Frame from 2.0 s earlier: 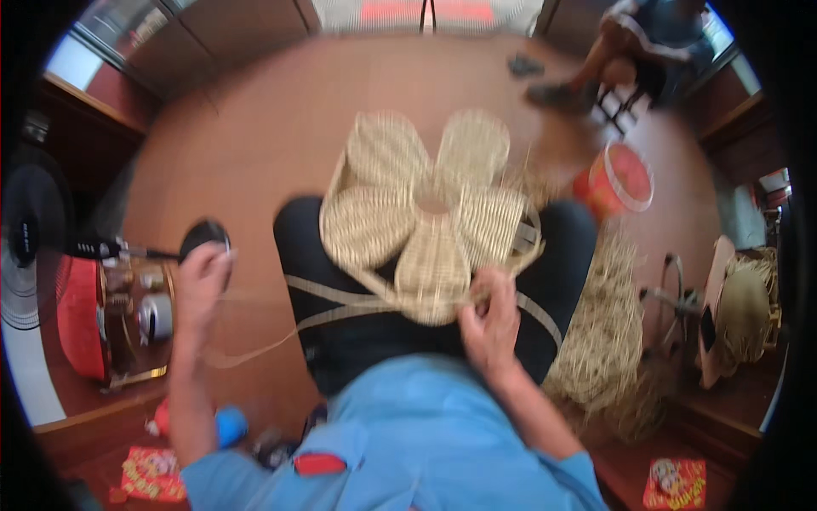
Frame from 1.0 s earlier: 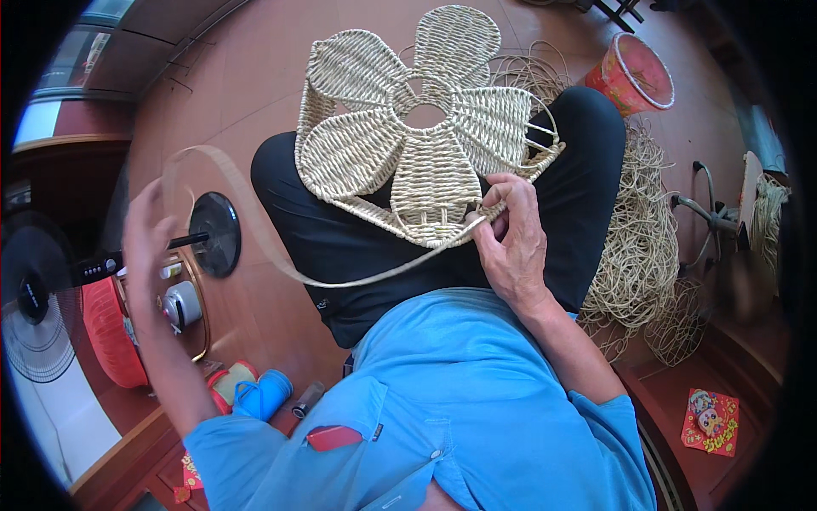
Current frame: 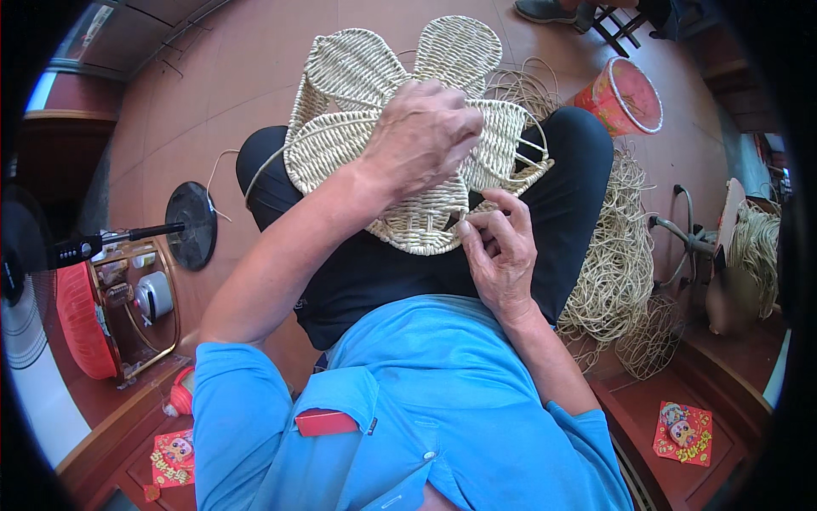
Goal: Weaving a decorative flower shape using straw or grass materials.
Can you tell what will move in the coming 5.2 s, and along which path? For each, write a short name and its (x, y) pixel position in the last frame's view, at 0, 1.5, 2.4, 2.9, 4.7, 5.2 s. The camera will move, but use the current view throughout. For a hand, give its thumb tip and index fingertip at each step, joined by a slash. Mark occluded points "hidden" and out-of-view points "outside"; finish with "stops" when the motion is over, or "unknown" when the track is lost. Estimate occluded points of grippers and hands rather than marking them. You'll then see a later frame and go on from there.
long straw cord strand: (287, 144) (375, 205) (335, 186) (337, 187) (252, 262) (356, 234)
left hand: (479, 142)/(473, 130) (356, 206)/(345, 202) (395, 227)/(398, 185) (404, 227)/(392, 164) (129, 276)/(133, 286) (329, 232)/(322, 219)
right hand: (465, 227)/(472, 223) (442, 247)/(428, 228) (424, 258)/(428, 227) (430, 264)/(421, 228) (389, 232)/(409, 241) (393, 230)/(408, 238)

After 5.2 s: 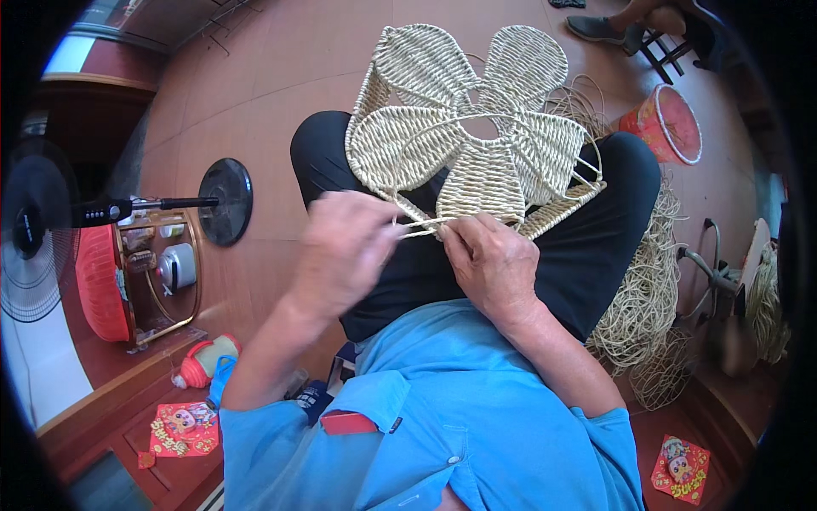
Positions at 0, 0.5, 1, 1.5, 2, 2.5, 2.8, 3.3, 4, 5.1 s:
long straw cord strand: (411, 230) (281, 198) (328, 230) (319, 246) (397, 264) (430, 232) (305, 248) (422, 241) (268, 242) (259, 232)
left hand: (384, 224)/(378, 211) (167, 202)/(167, 200) (291, 221)/(290, 203) (421, 219)/(420, 214) (434, 236)/(442, 232) (434, 238)/(443, 235) (428, 225)/(437, 201) (411, 262)/(393, 254) (168, 258)/(163, 260) (112, 263)/(112, 270)
right hand: (447, 230)/(461, 241) (447, 230)/(462, 241) (446, 226)/(459, 237) (447, 227)/(461, 236) (459, 231)/(464, 231) (461, 231)/(468, 228) (465, 226)/(469, 225) (458, 232)/(459, 227) (446, 227)/(457, 234) (442, 227)/(455, 236)

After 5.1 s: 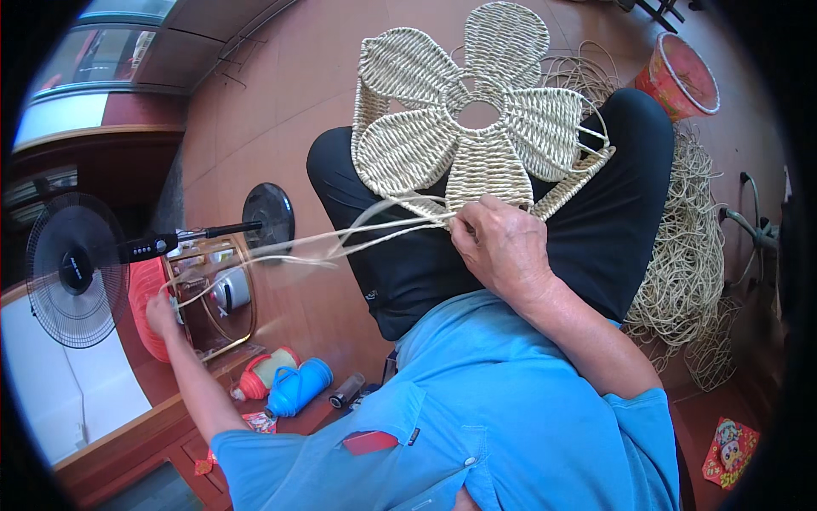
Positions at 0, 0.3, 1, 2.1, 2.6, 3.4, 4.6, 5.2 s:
long straw cord strand: (300, 245) (305, 258) (348, 256) (421, 250) (427, 251) (348, 253) (388, 216) (494, 170)
left hand: (160, 290)/(161, 296) (172, 291)/(170, 290) (258, 234)/(257, 233) (447, 225)/(454, 222) (450, 227)/(459, 222) (425, 228)/(429, 212) (487, 220)/(489, 213) (504, 248)/(502, 221)
right hand: (458, 221)/(473, 227) (460, 219)/(474, 226) (465, 220)/(478, 227) (475, 224)/(480, 221) (479, 218)/(482, 213) (471, 222)/(473, 209) (553, 228)/(557, 226) (517, 214)/(525, 203)

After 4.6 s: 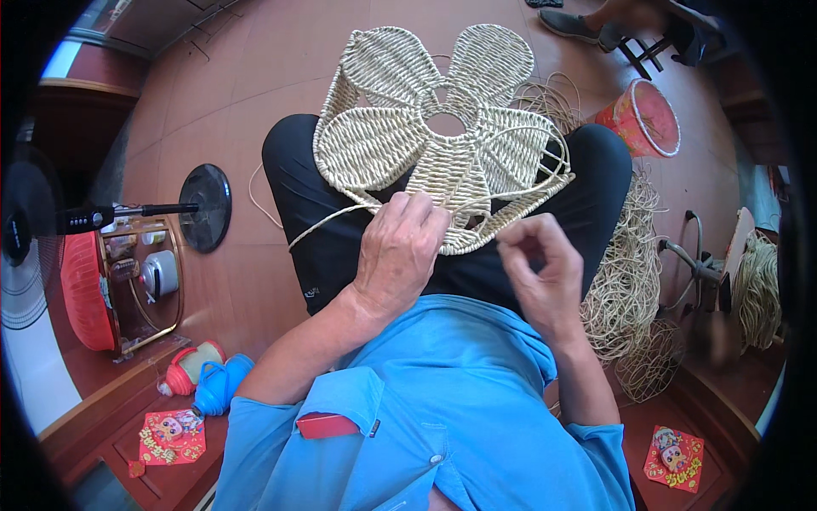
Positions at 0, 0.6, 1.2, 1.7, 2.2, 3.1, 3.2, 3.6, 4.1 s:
long straw cord strand: (338, 213) (449, 179) (376, 148) (569, 226) (628, 276) (567, 264) (543, 233) (499, 229) (481, 235)
left hand: (438, 226)/(441, 220) (452, 256)/(450, 229) (436, 255)/(439, 221) (477, 233)/(463, 235) (484, 231)/(463, 233) (487, 222)/(470, 225) (488, 222)/(470, 226) (487, 224)/(469, 229) (474, 227)/(469, 223)
right hand: (504, 240)/(509, 238) (467, 224)/(477, 214) (468, 224)/(490, 212) (656, 223)/(667, 228) (759, 376)/(761, 365) (647, 275)/(650, 252) (567, 265)/(565, 234) (502, 236)/(497, 182) (491, 239)/(492, 179)

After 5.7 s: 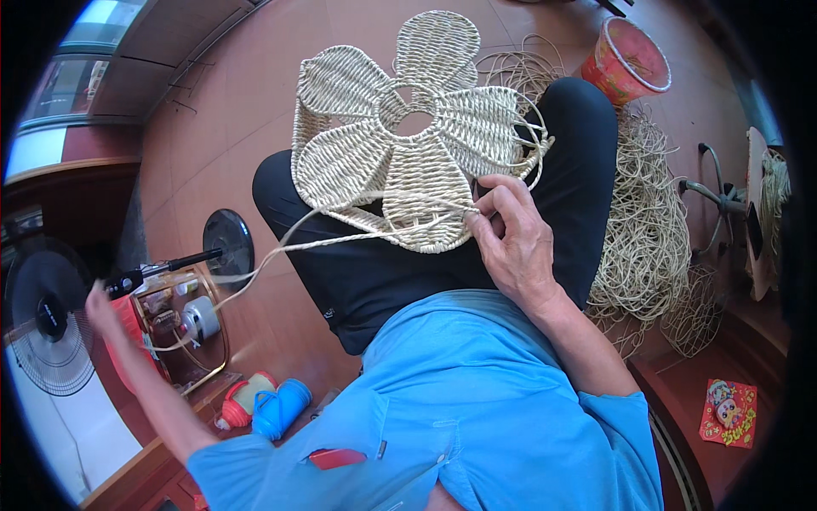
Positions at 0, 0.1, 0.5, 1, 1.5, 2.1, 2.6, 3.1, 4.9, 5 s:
woven straw flower-shaped frame: (414, 137) (443, 133) (435, 134) stops
long straw cord strand: (281, 249) (310, 223) (367, 224) (398, 90) (465, 82) (469, 80) (463, 221) (399, 199) (445, 195) (443, 196)
left hand: (123, 254)/(125, 249) (162, 232)/(167, 222) (304, 228)/(308, 232) (118, 24)/(145, 10) (453, 211)/(462, 176) (470, 231)/(512, 185) (435, 234)/(429, 227) (361, 182)/(352, 178) (433, 237)/(412, 174) (432, 227)/(401, 170)
right hand: (489, 218)/(501, 215) (488, 218)/(500, 214) (490, 218)/(504, 205) (499, 216)/(508, 208) (494, 220)/(498, 212) (497, 215)/(494, 205) (493, 226)/(489, 212) (464, 240)/(447, 221) (451, 251)/(453, 218) (454, 255)/(455, 222)

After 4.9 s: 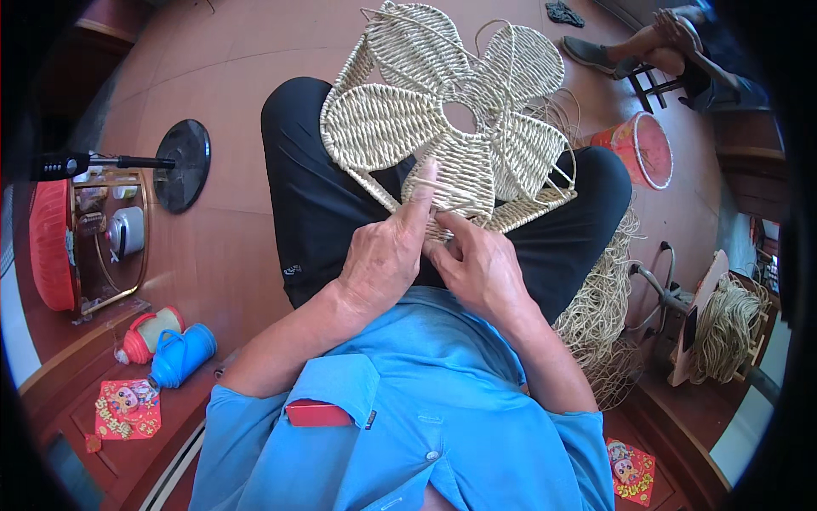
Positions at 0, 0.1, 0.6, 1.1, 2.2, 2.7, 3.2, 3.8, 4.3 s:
long straw cord strand: (447, 192) (446, 192) (442, 200) (405, 209) (383, 210) (262, 236) (373, 210) (276, 189) (209, 248)
left hand: (419, 228)/(430, 160) (423, 218)/(420, 152) (425, 207)/(431, 156) (371, 181)/(375, 171) (367, 208)/(362, 199) (99, 218)/(97, 226) (359, 209)/(352, 203) (387, 189)/(377, 182) (394, 200)/(401, 201)
right hand: (434, 248)/(440, 215) (437, 253)/(440, 219) (438, 255)/(440, 215) (431, 260)/(444, 214) (430, 260)/(444, 216) (430, 252)/(440, 213) (424, 218)/(427, 211) (411, 209)/(425, 219) (426, 215)/(433, 213)

